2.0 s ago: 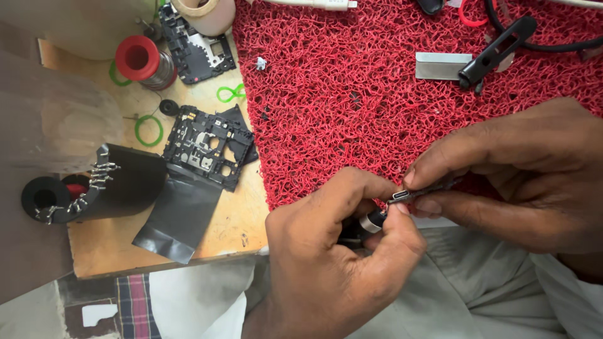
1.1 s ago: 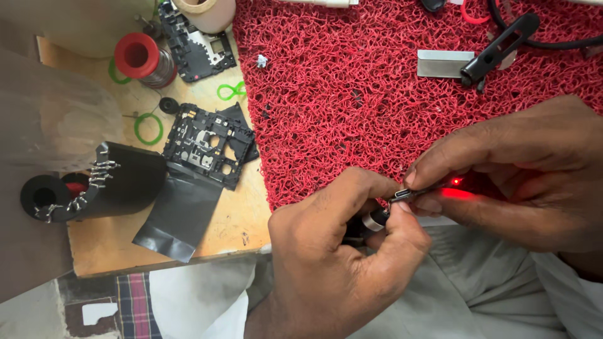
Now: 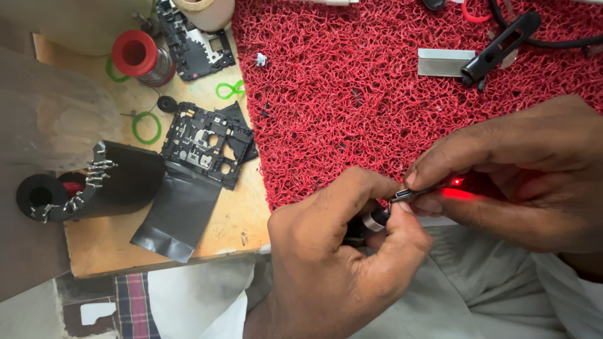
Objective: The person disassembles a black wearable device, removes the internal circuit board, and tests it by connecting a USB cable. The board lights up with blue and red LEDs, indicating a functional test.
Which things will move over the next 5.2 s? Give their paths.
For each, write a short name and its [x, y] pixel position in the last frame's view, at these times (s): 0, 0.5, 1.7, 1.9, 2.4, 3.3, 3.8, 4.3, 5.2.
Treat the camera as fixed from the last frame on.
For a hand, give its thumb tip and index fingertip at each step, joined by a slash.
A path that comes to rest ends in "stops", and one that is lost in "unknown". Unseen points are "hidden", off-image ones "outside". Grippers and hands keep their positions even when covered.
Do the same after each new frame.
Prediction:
right hand: [430, 198]/[420, 172] [425, 201]/[419, 175] [424, 200]/[416, 174] [425, 198]/[415, 174] [425, 196]/[416, 176] [419, 206]/[415, 178] [422, 206]/[416, 179] [420, 201]/[414, 180] [417, 198]/[411, 177]

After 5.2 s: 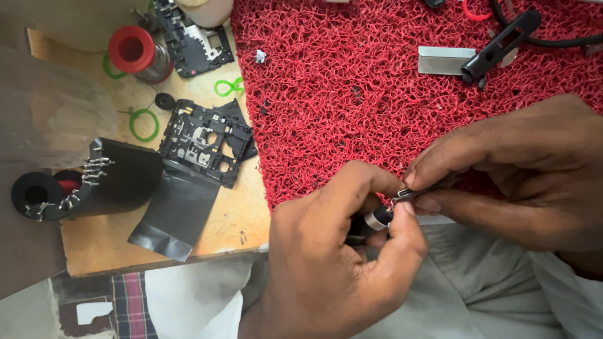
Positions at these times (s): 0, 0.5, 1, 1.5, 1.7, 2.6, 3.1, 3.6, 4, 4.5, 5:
small blue circuit board: [428, 188] [425, 192] [450, 196] [466, 211] [462, 211] [458, 213] [457, 212] [455, 212] stops
black neckband with silver ring: [374, 221] [376, 219] [380, 221] [384, 227] [380, 231] [379, 235] [379, 235] [377, 236] [376, 238] [373, 235] [363, 234]
left hand: [410, 208]/[396, 193] [417, 219]/[399, 186] [413, 236]/[401, 204] [414, 244]/[407, 216] [415, 241]/[409, 223] [418, 243]/[408, 239] [417, 246]/[406, 239] [415, 250]/[401, 240] [416, 237]/[400, 236] [414, 222]/[399, 228] [405, 218]/[393, 212]
right hand: [423, 197]/[419, 175] [434, 192]/[431, 183] [465, 205]/[462, 203] [457, 226]/[467, 211] [456, 226]/[468, 208] [453, 231]/[467, 209] [450, 228]/[460, 212] [451, 231]/[460, 213] [446, 234]/[457, 213] stops

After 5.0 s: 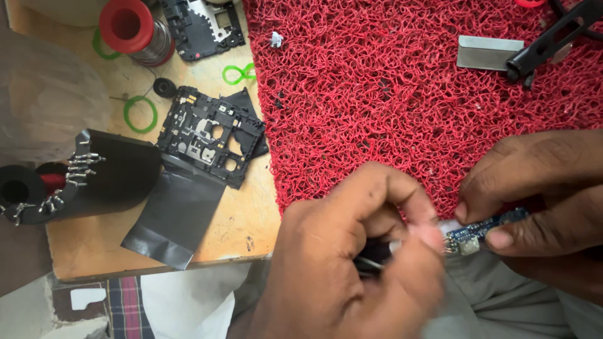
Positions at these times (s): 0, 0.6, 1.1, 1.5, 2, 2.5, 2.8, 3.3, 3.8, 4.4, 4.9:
small blue circuit board: [481, 230] [480, 229] [479, 228] [482, 228] [501, 267] [485, 251] [487, 245] [483, 235] [485, 234] [485, 228] [482, 234]
black neckband with silver ring: [384, 251] [377, 250] [395, 247] [392, 245] [391, 251] [390, 257] [396, 258] [395, 251] [395, 249] [402, 249] [397, 251]
left hand: [436, 238]/[420, 229] [429, 237]/[422, 237] [441, 247]/[421, 252] [431, 248]/[420, 248] [457, 243]/[419, 256] [437, 236]/[408, 246] [444, 243]/[429, 213] [447, 240]/[422, 220] [448, 245]/[419, 228] [462, 248]/[430, 232] [443, 238]/[422, 234]
right hand: [469, 253]/[496, 238] [473, 254]/[497, 233] [477, 255]/[498, 234] [477, 252]/[492, 234] [486, 241]/[477, 219] [494, 250]/[479, 226] [506, 238]/[501, 228] [491, 229]/[492, 211] [520, 229]/[478, 208] [489, 222]/[476, 198] [510, 226]/[479, 204]

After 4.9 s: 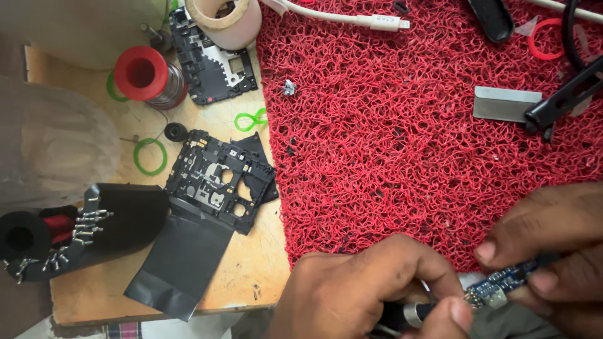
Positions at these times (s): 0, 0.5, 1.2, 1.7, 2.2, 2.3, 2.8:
black neckband with silver ring: [413, 315] [407, 311] [402, 308] stops
left hand: [462, 306]/[439, 297] [446, 299]/[431, 296] [443, 292]/[432, 289] [436, 292]/[427, 286] [436, 292]/[430, 284] stops
right hand: [534, 276]/[499, 248] [536, 291]/[494, 259] [532, 283]/[496, 254] [544, 284]/[504, 253] [534, 281]/[501, 253] [520, 282]/[499, 255] [510, 283]/[505, 262]

